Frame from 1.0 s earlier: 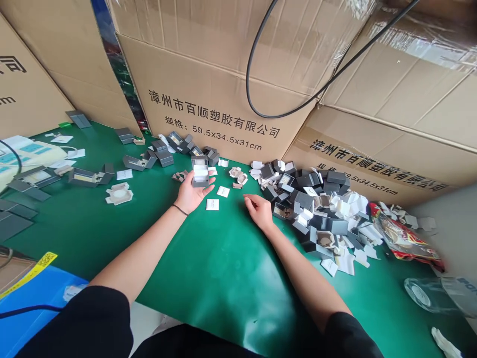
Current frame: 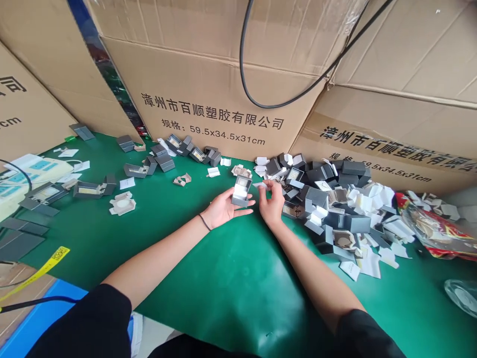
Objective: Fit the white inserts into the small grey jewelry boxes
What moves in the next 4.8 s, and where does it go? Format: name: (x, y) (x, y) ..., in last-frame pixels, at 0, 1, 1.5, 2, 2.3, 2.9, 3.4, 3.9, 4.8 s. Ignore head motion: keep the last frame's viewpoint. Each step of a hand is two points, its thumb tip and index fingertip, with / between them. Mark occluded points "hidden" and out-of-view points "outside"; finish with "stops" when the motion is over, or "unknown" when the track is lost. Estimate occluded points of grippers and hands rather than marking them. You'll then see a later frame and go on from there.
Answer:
small grey hinged jewelry box: (241, 192) (249, 197) (248, 196) (245, 194) (246, 194) (229, 181) (230, 184) (232, 186) (239, 191)
white folded cardboard insert: (239, 171) (239, 171) (239, 171) (239, 171) (239, 171) (239, 171) (252, 182) (244, 209) (254, 207)
white square lid card: (260, 185) (249, 192) (248, 191) (246, 189) (246, 188) (226, 175) (227, 177) (230, 178) (239, 184)
left hand: (234, 189)/(246, 189) (243, 191)/(249, 191) (242, 190)/(251, 190) (239, 188)/(251, 192) (240, 189)/(249, 188) (220, 181)/(230, 180) (221, 182)/(231, 179) (224, 183)/(231, 180) (232, 187)/(240, 186)
right hand: (263, 187)/(262, 184) (257, 190)/(250, 186) (258, 190)/(249, 185) (252, 196)/(247, 187) (252, 196)/(246, 185) (248, 176)/(245, 161) (251, 180)/(255, 171) (249, 202)/(249, 189) (252, 215)/(257, 201)

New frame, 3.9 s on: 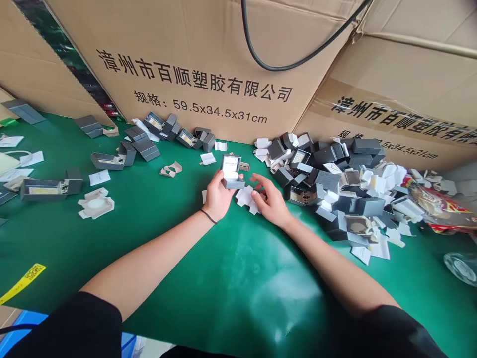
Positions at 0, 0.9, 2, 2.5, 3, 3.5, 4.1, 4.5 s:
small grey hinged jewelry box: (233, 173) (243, 179) (251, 185) (253, 183) (256, 185) stops
white folded cardboard insert: (248, 199) (261, 196) (263, 195) (279, 180) (274, 183) (270, 184) (268, 187) (266, 190)
white square lid card: (231, 164) (242, 170) (250, 174) hidden hidden hidden hidden hidden
left hand: (223, 170)/(231, 166) (234, 174)/(243, 173) (241, 178)/(250, 175) (254, 186)/(251, 173) (260, 193)/(252, 175) (263, 200)/(254, 178) stops
right hand: (254, 191)/(253, 176) (259, 205)/(262, 189) (258, 202)/(256, 183) (277, 190)/(292, 166) (273, 192)/(272, 180) (268, 194)/(269, 181) (265, 195)/(267, 183) (263, 200)/(264, 184)

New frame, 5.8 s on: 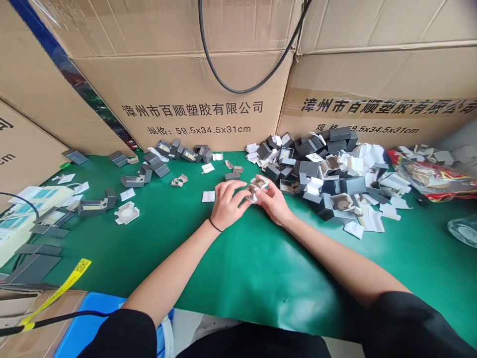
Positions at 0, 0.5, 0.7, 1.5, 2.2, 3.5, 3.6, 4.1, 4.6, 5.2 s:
white folded cardboard insert: (257, 188) (252, 193) (253, 192) (251, 199) (251, 201) (249, 204) (248, 203) (239, 194) (242, 198) (242, 199)
left hand: (249, 199)/(249, 196) (243, 201)/(244, 200) (245, 203)/(249, 198) (243, 198)/(244, 194) (246, 202)/(239, 202) (242, 199)/(236, 194) (241, 198)/(233, 193) (233, 189)/(226, 189) (238, 193)/(231, 194) (241, 194)/(232, 195)
right hand: (258, 191)/(257, 176) (253, 194)/(250, 192) (256, 191)/(249, 191) (248, 203)/(249, 194) (248, 202)/(255, 201) (248, 204)/(247, 191) (247, 204)/(248, 188) (245, 205)/(247, 187) (247, 207)/(243, 188) (244, 212)/(243, 188)

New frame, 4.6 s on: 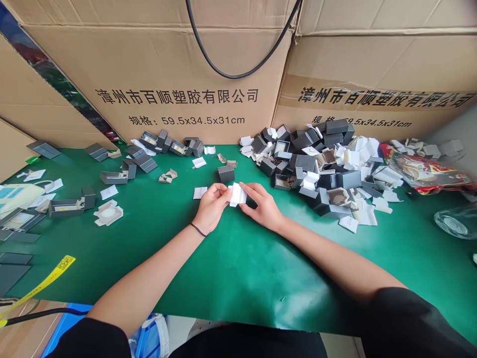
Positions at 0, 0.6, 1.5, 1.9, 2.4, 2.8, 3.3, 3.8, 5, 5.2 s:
small grey hinged jewelry box: (226, 174) (226, 174) (227, 178) (235, 190) (229, 190) (232, 193) (234, 195) stops
white folded cardboard insert: (237, 195) (236, 195) (249, 183) (249, 182) (251, 182) (242, 189) (240, 196) (240, 199) stops
left hand: (232, 190)/(225, 190) (235, 191)/(226, 192) (230, 190)/(230, 184) (234, 202)/(239, 192) (230, 200)/(219, 165) (236, 207)/(229, 170) (236, 204)/(226, 165) (237, 205)/(225, 165) (238, 207)/(235, 185) (238, 207)/(237, 184)
right hand: (242, 204)/(238, 184) (239, 209)/(237, 184) (246, 192)/(244, 178) (247, 190)/(246, 177) (251, 185)/(247, 179) (242, 199)/(241, 186) (241, 206)/(238, 193) (241, 207)/(238, 192) (236, 207)/(236, 193) (236, 207)/(234, 195)

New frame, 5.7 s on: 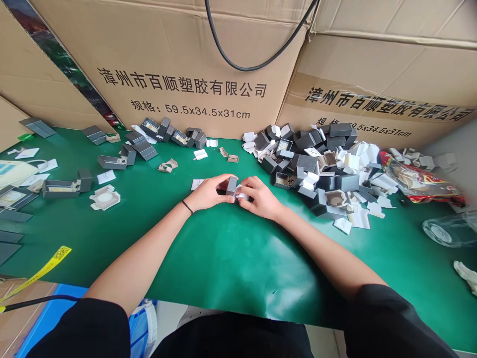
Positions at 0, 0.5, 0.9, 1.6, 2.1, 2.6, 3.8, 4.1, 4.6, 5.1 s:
small grey hinged jewelry box: (234, 188) (233, 187) (233, 187) (233, 188) (240, 192) (241, 197) (250, 207) (255, 220) (252, 216) (256, 201)
left hand: (236, 201)/(237, 179) (236, 202)/(238, 180) (236, 202)/(239, 180) (235, 202)/(238, 179) (238, 202)/(243, 175) (241, 204)/(245, 187) (252, 221)/(259, 195) (253, 237)/(267, 218) (249, 221)/(265, 216) (254, 207)/(269, 200)
right hand: (240, 198)/(235, 196) (240, 200)/(237, 203) (239, 201)/(236, 203) (241, 206)/(234, 202) (252, 192)/(246, 186) (252, 195)/(250, 192) (246, 215)/(247, 216) (243, 215)/(239, 214) (243, 213)/(241, 209) (261, 190)/(251, 196)

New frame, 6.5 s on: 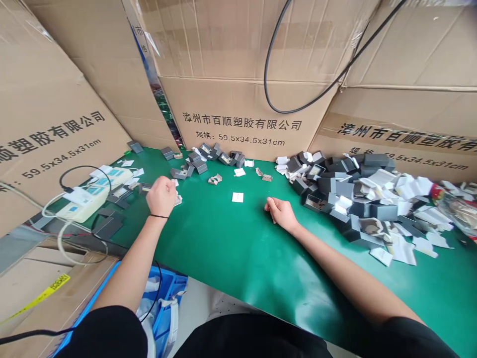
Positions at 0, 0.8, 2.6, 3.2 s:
long grey open jewelry box: (149, 188) (231, 185) stops
large white insert with round recess: (177, 199) (194, 214) stops
white printed paper card: (138, 172) (138, 171) (170, 170) (191, 189)
left hand: (175, 182)/(172, 186) (151, 173)/(142, 174) (176, 168)/(173, 168) (201, 152)/(195, 149)

